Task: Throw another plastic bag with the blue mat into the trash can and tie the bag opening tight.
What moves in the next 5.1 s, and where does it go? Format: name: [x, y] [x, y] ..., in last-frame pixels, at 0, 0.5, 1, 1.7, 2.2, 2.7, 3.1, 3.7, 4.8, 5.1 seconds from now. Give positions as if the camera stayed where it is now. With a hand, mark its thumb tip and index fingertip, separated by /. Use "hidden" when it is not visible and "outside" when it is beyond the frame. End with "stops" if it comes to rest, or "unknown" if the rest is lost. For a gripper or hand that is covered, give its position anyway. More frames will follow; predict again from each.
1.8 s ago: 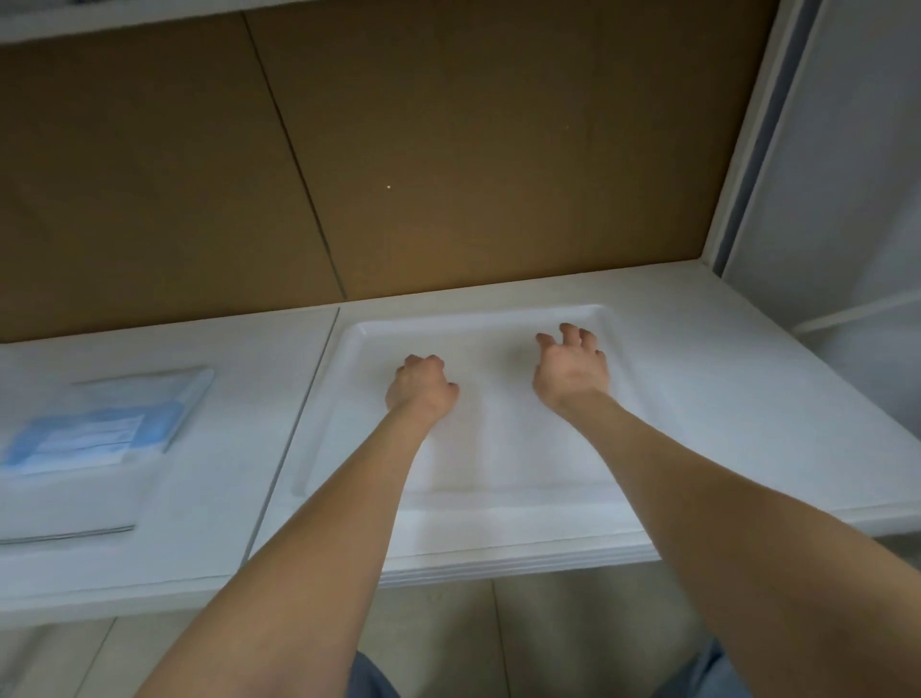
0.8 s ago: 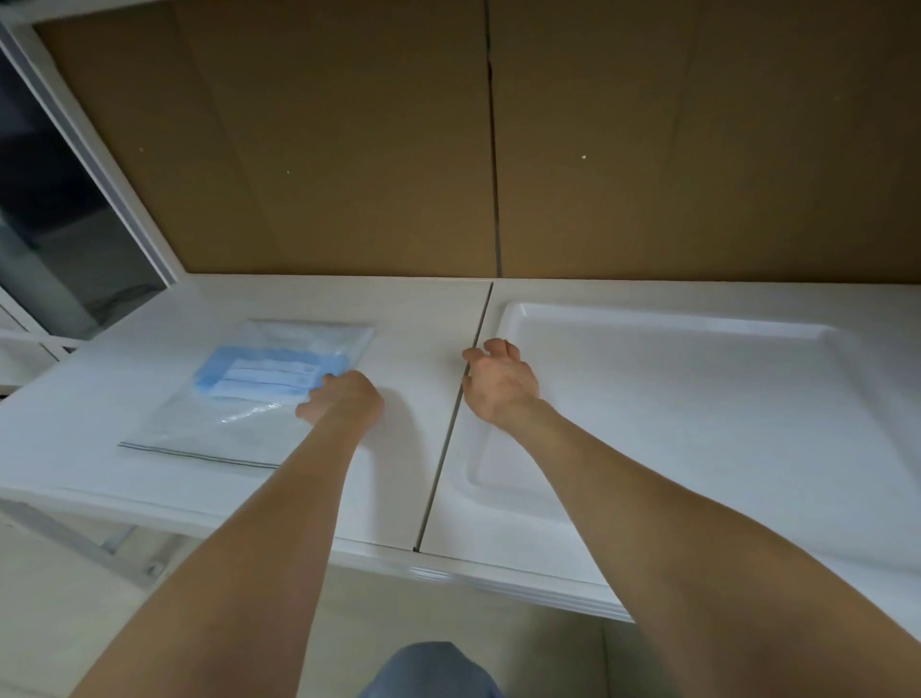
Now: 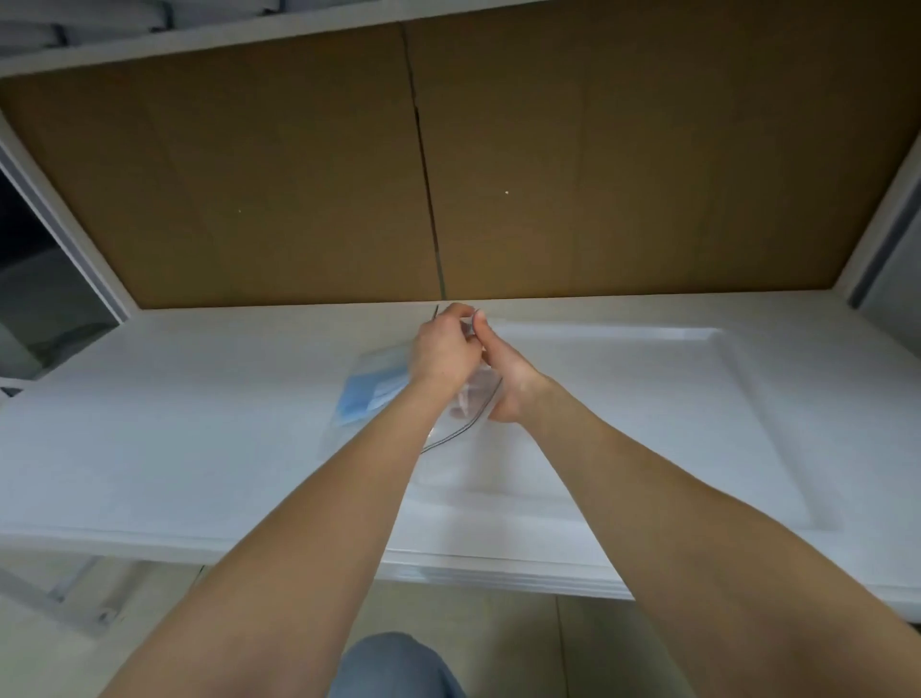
clear zip bag with white label: [406, 397] [553, 397] [617, 425] [654, 444] [643, 437] [620, 432] [613, 425] [669, 453] [745, 433] [763, 442]
folded blue and white mat: [377, 389] [563, 347] [603, 395] [636, 412] [640, 422] [605, 410] [596, 406] [621, 413] [727, 438] [743, 451]
left hand: [470, 325]/[472, 310] [527, 343]/[535, 317] [630, 452]/[599, 416] [680, 501]/[648, 442] [701, 465]/[694, 478] [478, 404]/[474, 378] [426, 425]/[429, 394] [709, 424]/[683, 410] [695, 340]/[702, 350] [749, 333]/[752, 347]
right hand: [476, 310]/[451, 343] [605, 352]/[591, 345] [702, 413]/[709, 429] [783, 450]/[806, 445] [745, 421]/[751, 455] [688, 408]/[681, 410] [678, 405]/[672, 413] [743, 440]/[761, 455] [851, 451]/[874, 458] [786, 372]/[789, 398]

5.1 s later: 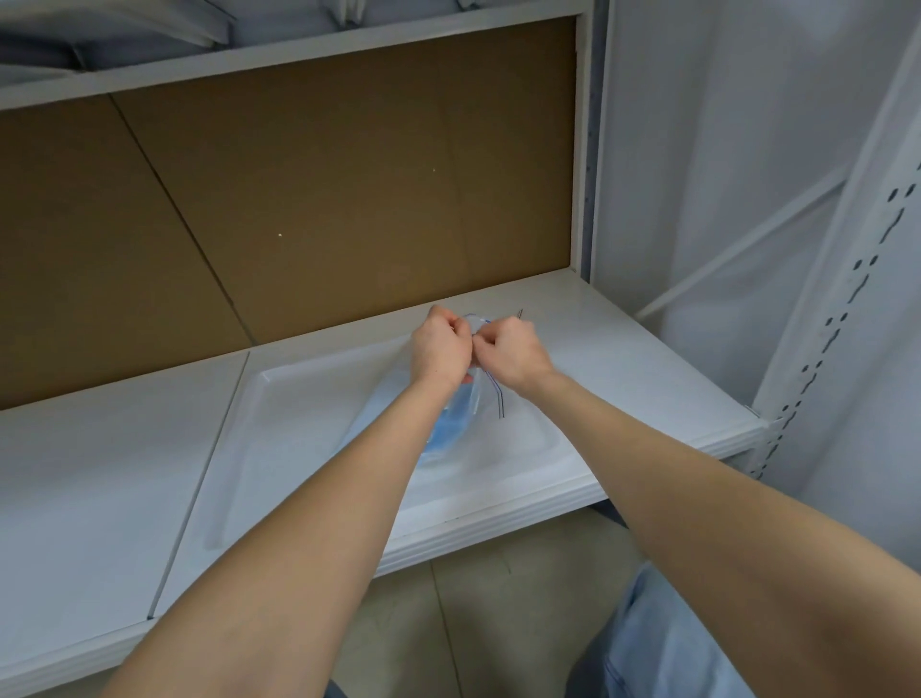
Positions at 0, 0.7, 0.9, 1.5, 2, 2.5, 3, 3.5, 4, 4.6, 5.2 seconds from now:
clear zip bag with white label: [460, 400] [440, 414] [430, 417] [422, 376] [390, 352] [395, 382] [383, 389] [356, 375] [262, 322] [447, 279] [732, 395]
folded blue and white mat: [443, 412] [422, 421] [412, 424] [408, 373] [401, 353] [417, 380] [413, 380] [475, 318] [467, 358] [445, 383] [445, 383]
left hand: [451, 319]/[457, 329] [375, 398]/[368, 409] [379, 375]/[362, 392] [343, 323]/[358, 348] [281, 322]/[298, 339] [316, 303]/[320, 347] [289, 331]/[299, 349] [234, 379]/[229, 379] [161, 313]/[173, 311] [380, 263]/[400, 263] [699, 389]/[681, 376]
right hand: [481, 342]/[479, 362] [456, 381]/[457, 397] [449, 386]/[451, 403] [435, 359]/[436, 358] [424, 324]/[415, 319] [410, 316]/[402, 332] [428, 330]/[428, 337] [498, 321]/[498, 318] [485, 343]/[484, 339] [488, 268]/[473, 304] [715, 393]/[721, 383]

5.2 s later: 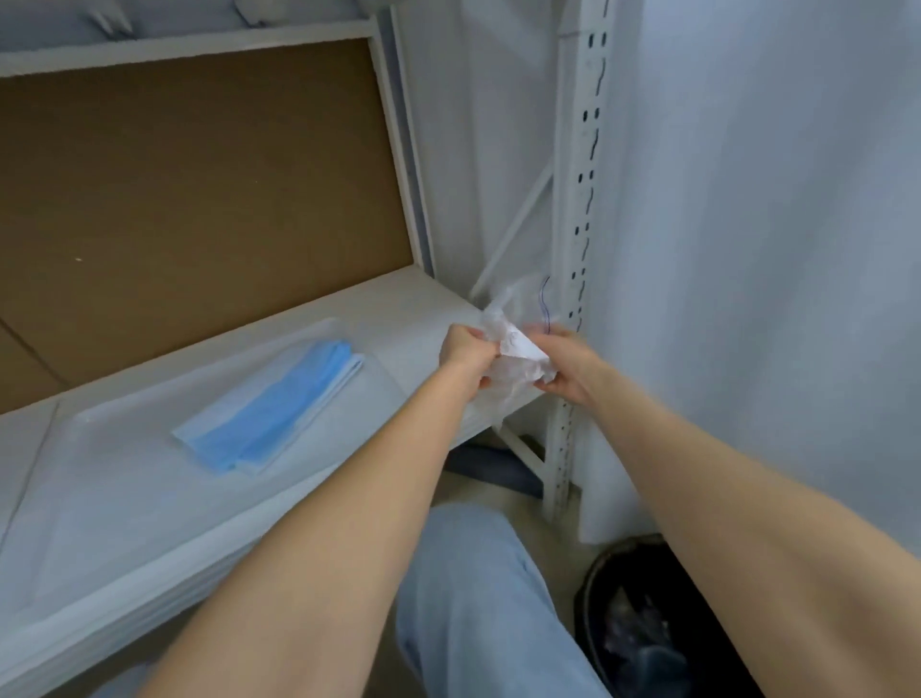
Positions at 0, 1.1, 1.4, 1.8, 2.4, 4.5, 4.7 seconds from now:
clear zip bag with white label: [518, 343] [668, 581] [655, 601] [630, 555] [646, 568] stops
black trash bag with blue drawstrings: [659, 626] [706, 658] [698, 658] [673, 598] [658, 592] [680, 594] [675, 593]
pale green round trash can: [662, 633] [705, 662] [697, 663] [671, 604] [656, 598] [672, 607] [663, 615]
left hand: [498, 344]/[487, 336] [624, 555]/[613, 546] [610, 567]/[605, 560] [582, 538]/[577, 531] [568, 532]/[565, 540] [614, 523]/[618, 520] [610, 521]/[615, 515]
right hand: [507, 344]/[516, 337] [646, 608]/[666, 597] [647, 628]/[651, 614] [614, 590]/[624, 570] [720, 564]/[732, 549] unknown

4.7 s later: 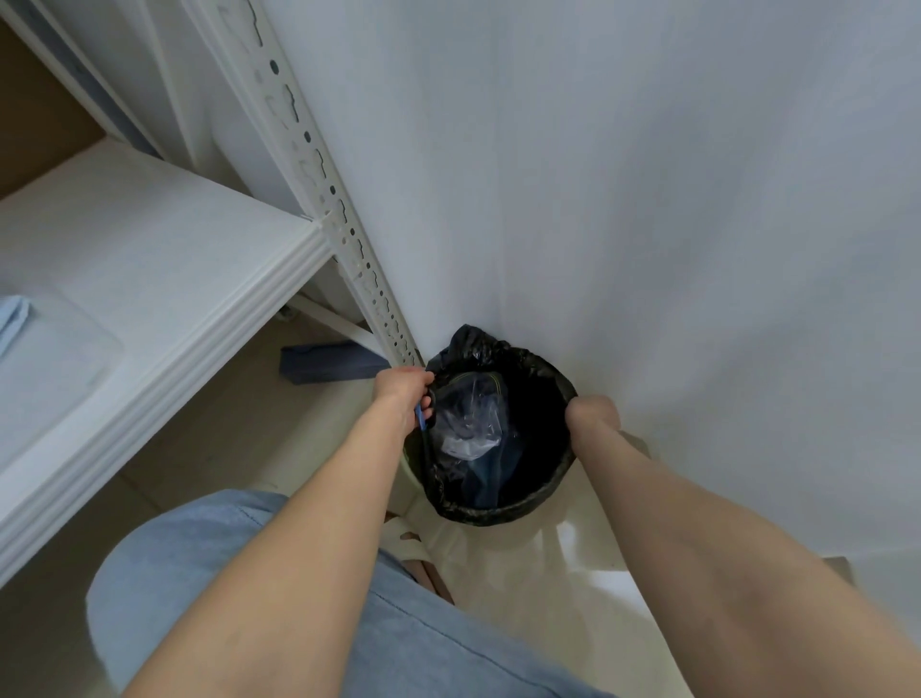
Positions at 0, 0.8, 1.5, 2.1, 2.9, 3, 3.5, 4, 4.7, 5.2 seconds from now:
black trash bag with blue drawstrings: [494, 429] [489, 425] [463, 420] [472, 422] [473, 421] [476, 426] [477, 422] [479, 423] [475, 424] [466, 423]
left hand: [428, 383]/[432, 375] [421, 372]/[424, 349] [401, 327]/[402, 306] [381, 315]/[394, 289] [394, 278]/[415, 263] [405, 280]/[425, 263] [417, 292]/[433, 266] [443, 315]/[442, 321] [444, 333]/[453, 323] [417, 336]/[412, 342]
right hand: [586, 411]/[581, 414] [533, 353]/[532, 363] [493, 302]/[481, 288] [516, 323]/[507, 324] [464, 289]/[452, 255] [451, 310]/[442, 271] [440, 283]/[434, 326] [458, 312]/[448, 318] [461, 331]/[451, 320] [474, 327]/[480, 335]

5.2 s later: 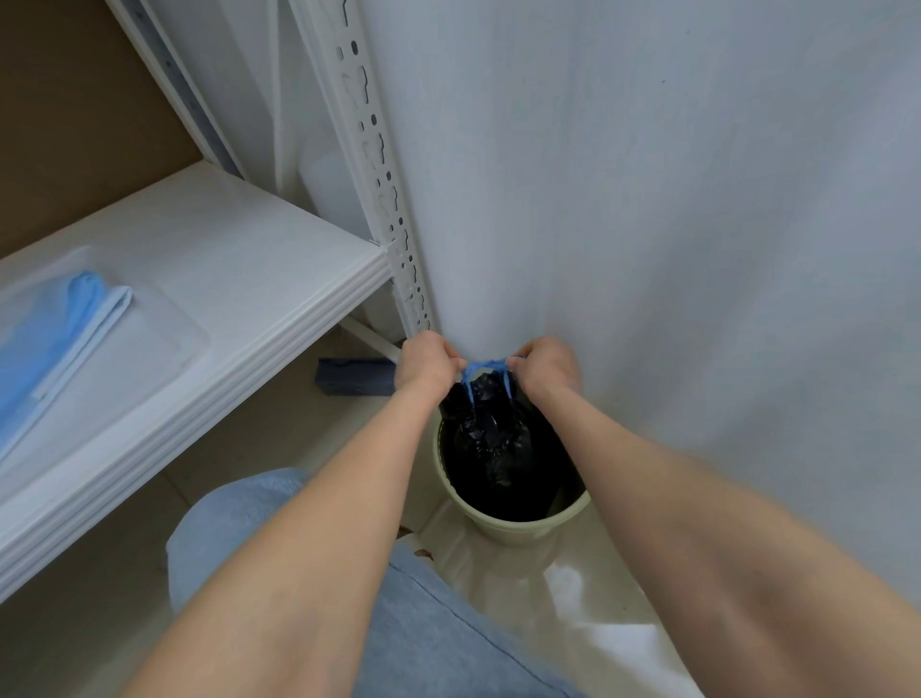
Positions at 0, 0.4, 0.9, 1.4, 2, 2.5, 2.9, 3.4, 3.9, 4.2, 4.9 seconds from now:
left hand: [460, 358]/[454, 362] [421, 369]/[417, 378] [460, 352]/[460, 356] [458, 380]/[461, 377] [498, 410]/[488, 385] [479, 361]/[478, 378] [440, 368]/[452, 369] [414, 365]/[428, 355] [427, 353]/[447, 359] [493, 403]/[479, 389] [461, 393]/[447, 381]
right hand: [513, 355]/[517, 363] [557, 384]/[551, 385] [497, 387]/[503, 388] [506, 384]/[504, 381] [509, 391]/[509, 385] [502, 361]/[502, 380] [531, 381]/[528, 377] [558, 364]/[550, 358] [553, 359]/[538, 352] [520, 363]/[517, 344] [523, 395]/[521, 398]

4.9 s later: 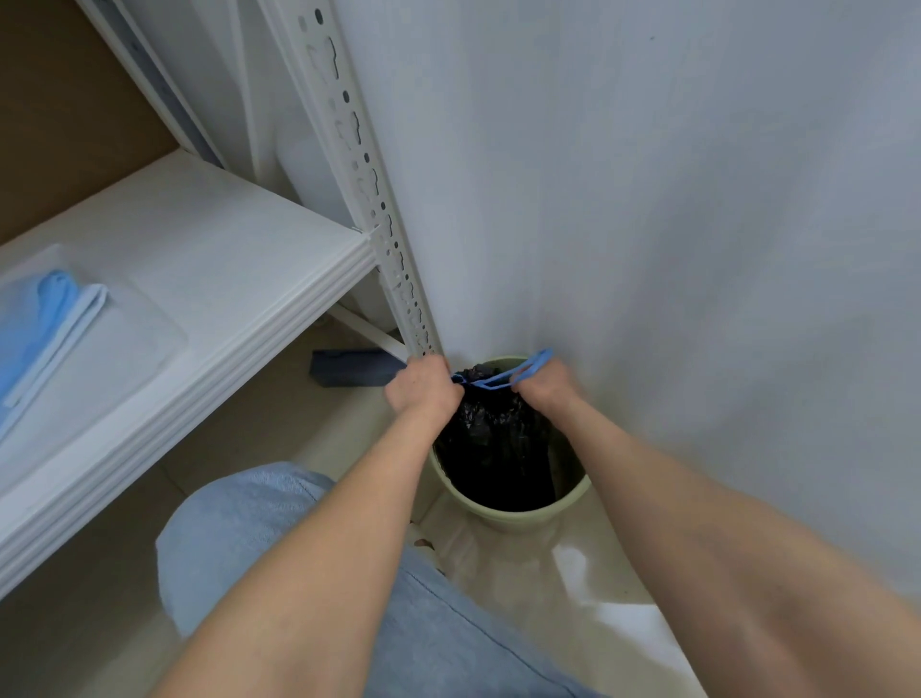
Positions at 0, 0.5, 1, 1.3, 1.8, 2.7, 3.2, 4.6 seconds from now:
left hand: [452, 383]/[439, 371] [433, 375]/[424, 346] [415, 359]/[426, 360] [444, 345]/[446, 347] [364, 331]/[365, 323] [433, 260]/[453, 249] [463, 323]/[470, 324] [457, 316]/[463, 324]
right hand: [517, 382]/[515, 386] [522, 364]/[511, 360] [533, 351]/[522, 357] [526, 332]/[524, 341] [575, 316]/[572, 319] [480, 305]/[464, 271] [459, 285]/[453, 301] [463, 349]/[456, 338]

